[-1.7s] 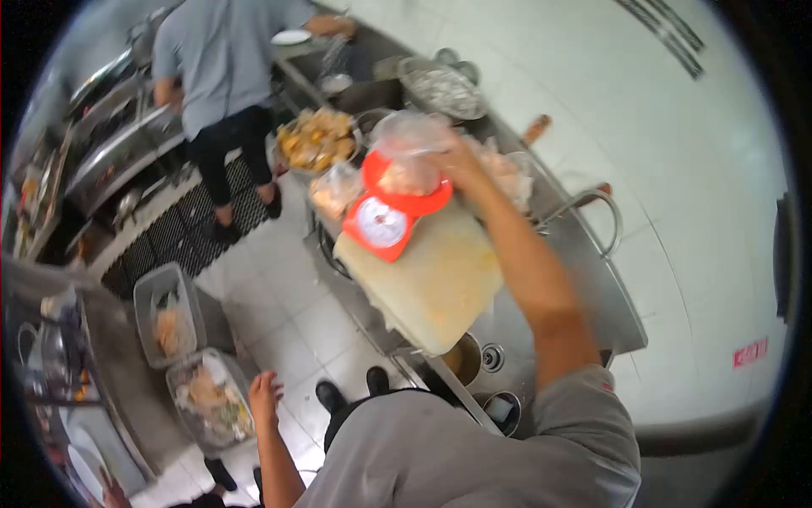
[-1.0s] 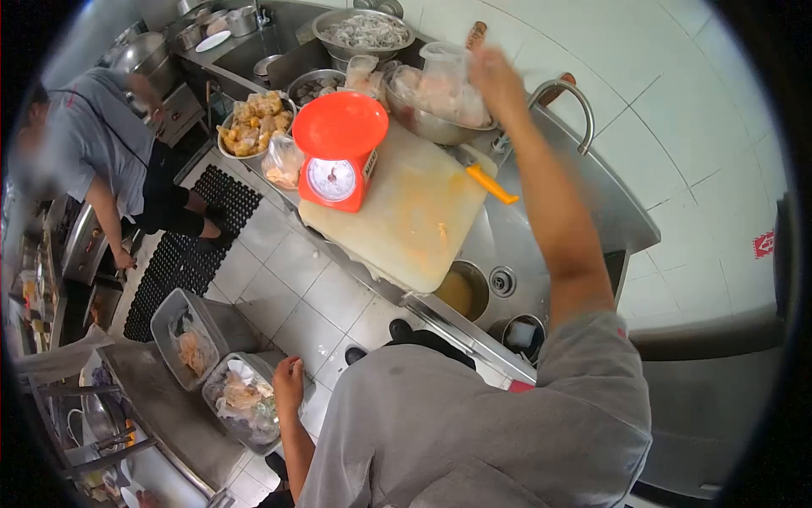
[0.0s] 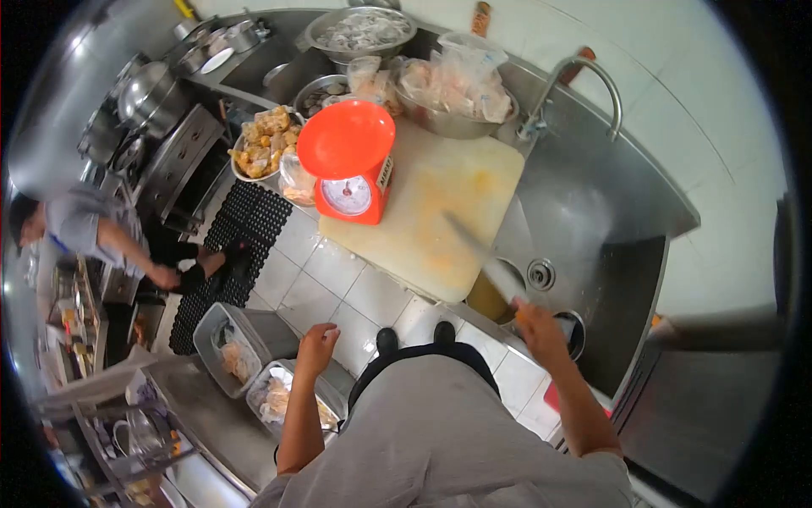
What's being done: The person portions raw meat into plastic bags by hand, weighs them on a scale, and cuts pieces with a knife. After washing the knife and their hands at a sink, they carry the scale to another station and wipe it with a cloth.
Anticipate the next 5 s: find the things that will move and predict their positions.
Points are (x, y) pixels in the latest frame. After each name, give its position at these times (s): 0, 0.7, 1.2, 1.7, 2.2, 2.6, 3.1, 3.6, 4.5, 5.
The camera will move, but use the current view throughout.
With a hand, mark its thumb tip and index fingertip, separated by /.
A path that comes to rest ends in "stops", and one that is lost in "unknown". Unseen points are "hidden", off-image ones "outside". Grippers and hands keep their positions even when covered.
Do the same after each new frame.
yellow-handled knife: (488, 263) (479, 282) (546, 280) (546, 244) (526, 235) (442, 293) (482, 245) (517, 240) (553, 231) (460, 208)
left hand: (336, 333)/(333, 327) (329, 314)/(329, 307) (328, 307)/(328, 301) (340, 305)/(340, 298) (341, 304)/(341, 295) (328, 306)/(327, 298) (327, 313)/(326, 306) (322, 316)/(322, 308) (330, 315)/(330, 305) (335, 309)/(336, 300)
right hand: (520, 323)/(518, 300) (484, 349)/(492, 327) (536, 297)/(548, 280) (535, 266)/(544, 252) (523, 256)/(534, 241) (462, 341)/(463, 317) (495, 296)/(500, 276) (517, 281)/(525, 263) (546, 240)/(554, 232) (477, 250)/(481, 233)

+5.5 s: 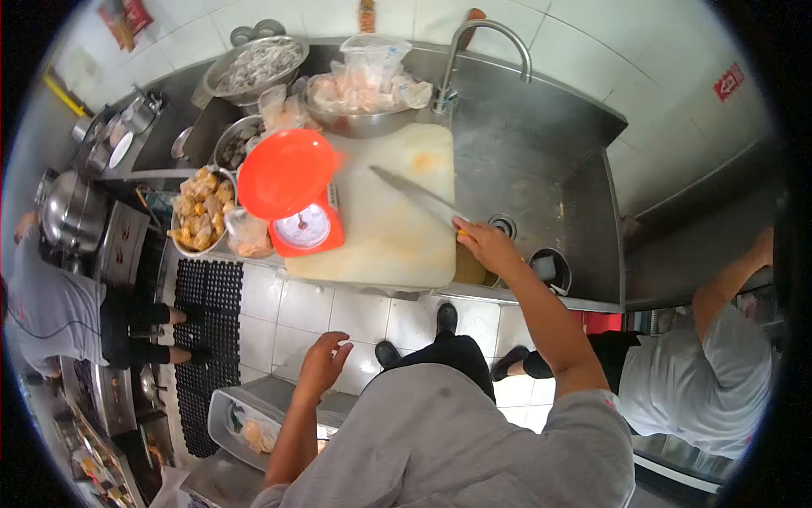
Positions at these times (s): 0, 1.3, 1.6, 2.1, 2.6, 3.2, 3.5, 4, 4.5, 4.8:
yellow-handled knife: (431, 206) (499, 119) (495, 104) (553, 177) (522, 114) (492, 86) (497, 89) (516, 131) (601, 79) (562, 35)
left hand: (349, 346)/(346, 338) (495, 106)/(496, 112) (524, 114)/(523, 117) (489, 70)/(480, 81) (520, 94)/(529, 105) (507, 78)/(505, 77) (509, 82)/(508, 82) (505, 96)/(507, 97) (527, 93)/(530, 100) (529, 100)/(531, 108)
right hand: (465, 236)/(463, 219) (528, 151)/(536, 134) (520, 145)/(534, 128) (563, 192)/(566, 180) (543, 121)/(538, 129) (521, 99)/(507, 111) (523, 117)/(510, 129) (546, 139)/(543, 152) (636, 84)/(636, 72) (583, 16)/(581, 13)

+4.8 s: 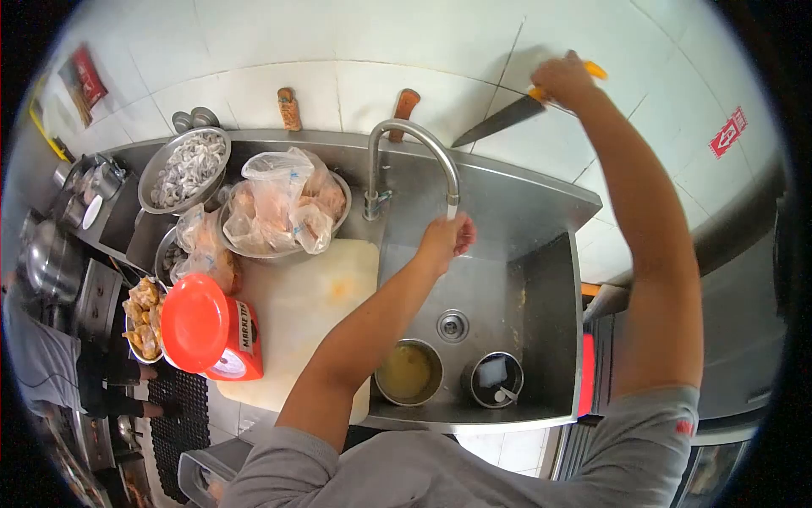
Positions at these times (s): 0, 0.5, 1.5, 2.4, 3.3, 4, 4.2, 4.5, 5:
yellow-handled knife: (523, 109) (473, 140) (473, 140) (473, 140) hidden hidden hidden hidden hidden
red kitchen dial scale: (232, 351) (232, 351) (232, 351) (251, 351) outside outside outside outside outside
round orange-red scale plate: (195, 323) (195, 323) (195, 323) (211, 321) outside outside outside outside outside
chrome faucet lever: (382, 198) (382, 198) (377, 206) (360, 230) hidden hidden hidden hidden hidden
left hand: (465, 216)/(469, 225) (439, 203)/(450, 210) (356, 337)/(363, 332) (210, 360)/(216, 353) outside outside outside outside outside
right hand: (547, 87)/(544, 81) (457, 213)/(445, 213) (384, 176)/(374, 185) (252, 320)/(253, 312) outside/(321, 502) outside outside/(368, 500) outside outside

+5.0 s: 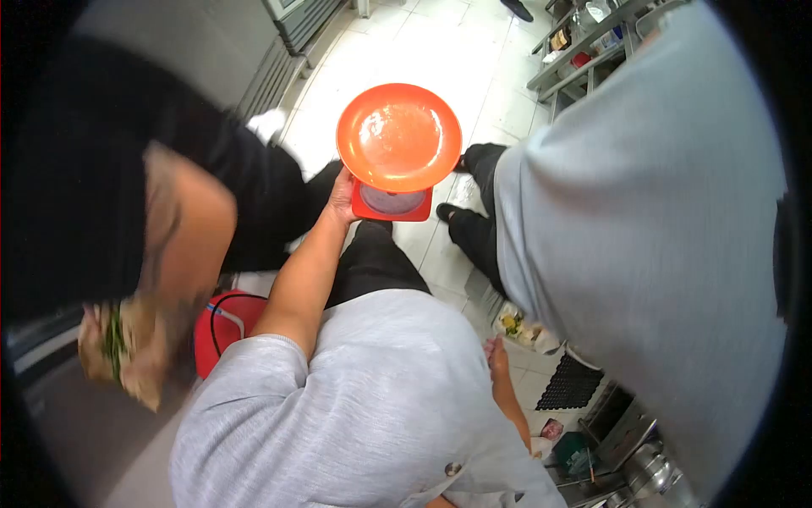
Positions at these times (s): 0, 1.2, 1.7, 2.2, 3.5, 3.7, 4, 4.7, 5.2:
red kitchen dial scale: (393, 199) outside outside outside hidden outside outside stops
round orange-red scale plate: (398, 137) outside outside outside hidden hidden outside stops
left hand: (356, 155)/(386, 156) outside outside outside outside outside outside outside outside
right hand: (499, 334)/(486, 339) outside outside outside unknown

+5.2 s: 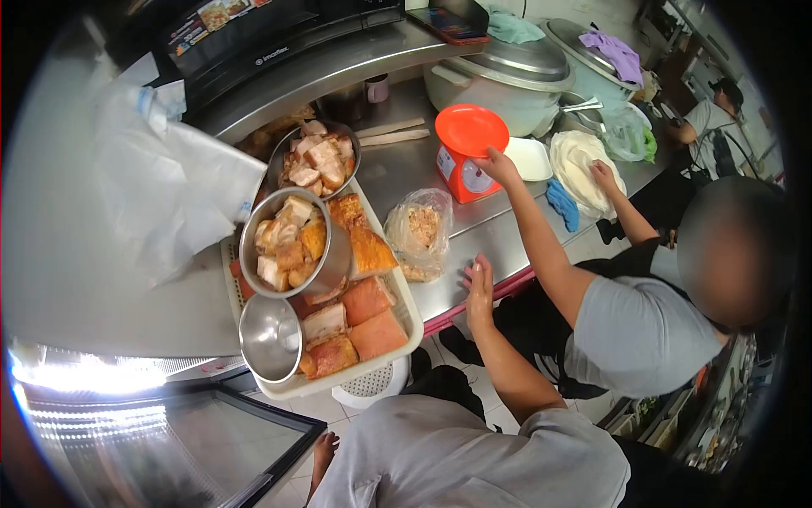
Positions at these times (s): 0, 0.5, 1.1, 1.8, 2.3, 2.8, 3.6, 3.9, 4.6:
left hand: (333, 434)/(333, 431) (331, 475)/(330, 472) (338, 469)/(335, 463) (329, 456)/(333, 453) (338, 476)/(344, 471) outside outside outside outside
right hand: (478, 266)/(478, 257) (464, 398)/(465, 389) (483, 428)/(463, 423) (451, 479)/(420, 472) (393, 472)/(376, 467) (407, 483)/(407, 473) outside outside outside

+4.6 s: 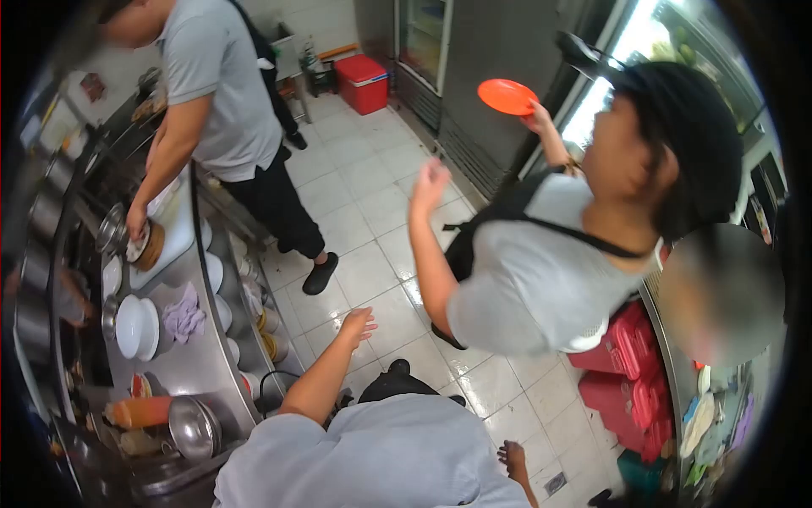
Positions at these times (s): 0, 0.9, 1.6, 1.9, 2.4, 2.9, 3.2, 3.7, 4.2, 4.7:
blue cloth: (691, 403) (691, 403) (691, 403) (691, 403) (691, 403) (691, 403) (691, 403) (696, 398) (705, 380) (701, 348)
left hand: (371, 308)/(370, 310) (486, 327)/(480, 327) (412, 344)/(405, 344) (401, 326)/(396, 326) (412, 237)/(407, 241) (500, 295)/(488, 298) (517, 292)/(505, 294) (658, 332)/(651, 334) (725, 337)/(726, 331) (714, 338)/(714, 329)
right hand: (499, 422)/(500, 416) (533, 426)/(527, 434) (543, 331)/(540, 337) (530, 309)/(528, 313) (547, 293)/(545, 297) (588, 374)/(583, 380) (599, 394)/(595, 398) (692, 401)/(695, 402) (704, 383)/(708, 380) (697, 358)/(702, 350)

